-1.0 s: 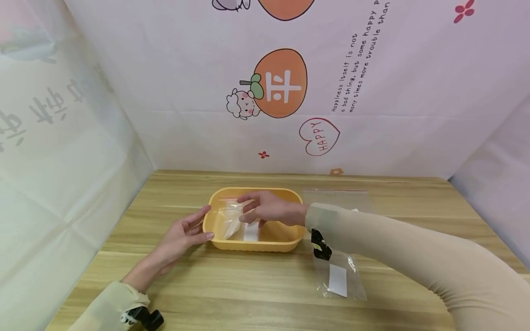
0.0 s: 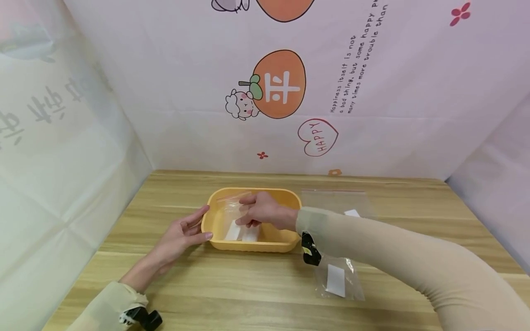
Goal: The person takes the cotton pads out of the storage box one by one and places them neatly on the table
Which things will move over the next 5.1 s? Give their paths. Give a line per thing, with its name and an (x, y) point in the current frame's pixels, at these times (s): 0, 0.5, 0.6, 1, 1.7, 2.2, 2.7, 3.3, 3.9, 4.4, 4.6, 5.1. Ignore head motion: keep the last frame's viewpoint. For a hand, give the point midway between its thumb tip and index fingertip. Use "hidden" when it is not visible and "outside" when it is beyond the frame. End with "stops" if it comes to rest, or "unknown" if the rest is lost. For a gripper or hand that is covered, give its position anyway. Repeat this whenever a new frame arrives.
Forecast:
clear zip bag with white cotton pad: (235, 217) (248, 209) (253, 205) (282, 203) (359, 240) (375, 262) (378, 269) (379, 269) (377, 269) (377, 268) (377, 272) (377, 272)
right hand: (242, 212) (255, 200) (260, 197) (293, 193) (368, 228) (383, 250) (387, 254) (390, 254) (386, 263) (388, 266) (389, 263) (370, 228)

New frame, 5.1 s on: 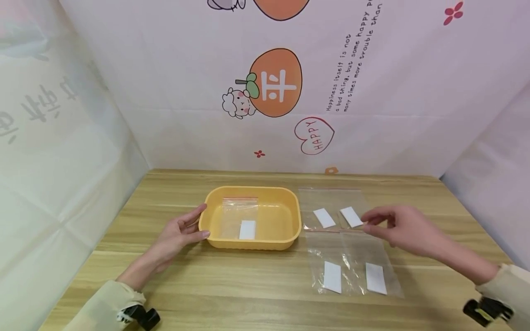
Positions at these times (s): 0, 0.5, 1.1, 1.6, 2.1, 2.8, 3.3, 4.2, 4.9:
clear zip bag with white cotton pad: (239, 218) (239, 218) (239, 218) (239, 218) (237, 218) (235, 219) (242, 218) (294, 201) (353, 220)
right hand: (365, 225) (295, 216) (259, 213) (256, 219) (254, 221) (240, 215) (248, 209) (300, 196) (360, 211)

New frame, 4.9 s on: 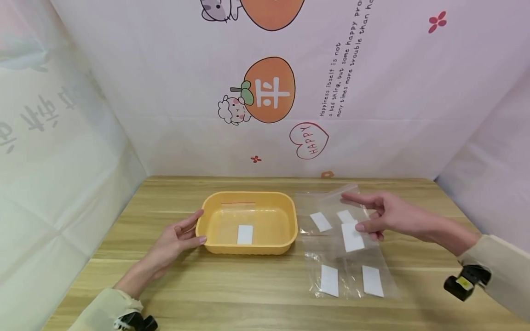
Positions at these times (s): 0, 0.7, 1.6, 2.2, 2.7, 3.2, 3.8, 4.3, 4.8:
clear zip bag with white cotton pad: (345, 222) (393, 249) (407, 265) (403, 265) (392, 274) stops
right hand: (354, 213) (401, 240) (412, 256) (411, 256) (408, 252) (352, 224) (270, 216) (249, 222) (254, 224)

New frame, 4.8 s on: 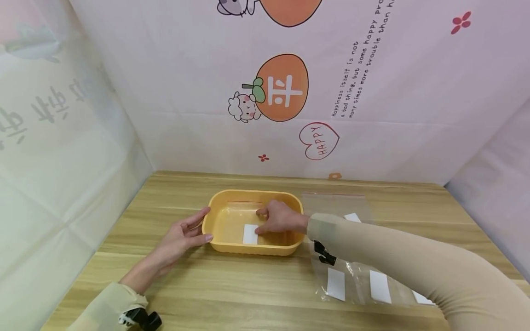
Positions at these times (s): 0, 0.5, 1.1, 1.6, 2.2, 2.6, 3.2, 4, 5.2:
clear zip bag with white cotton pad: (243, 222) (241, 223) (232, 223) (238, 220) (255, 208) (273, 201) (313, 195) (381, 202) (388, 217)
right hand: (261, 224) (258, 225) (245, 214) (244, 218) (259, 204) (277, 199) (319, 192) (389, 196) (399, 213)

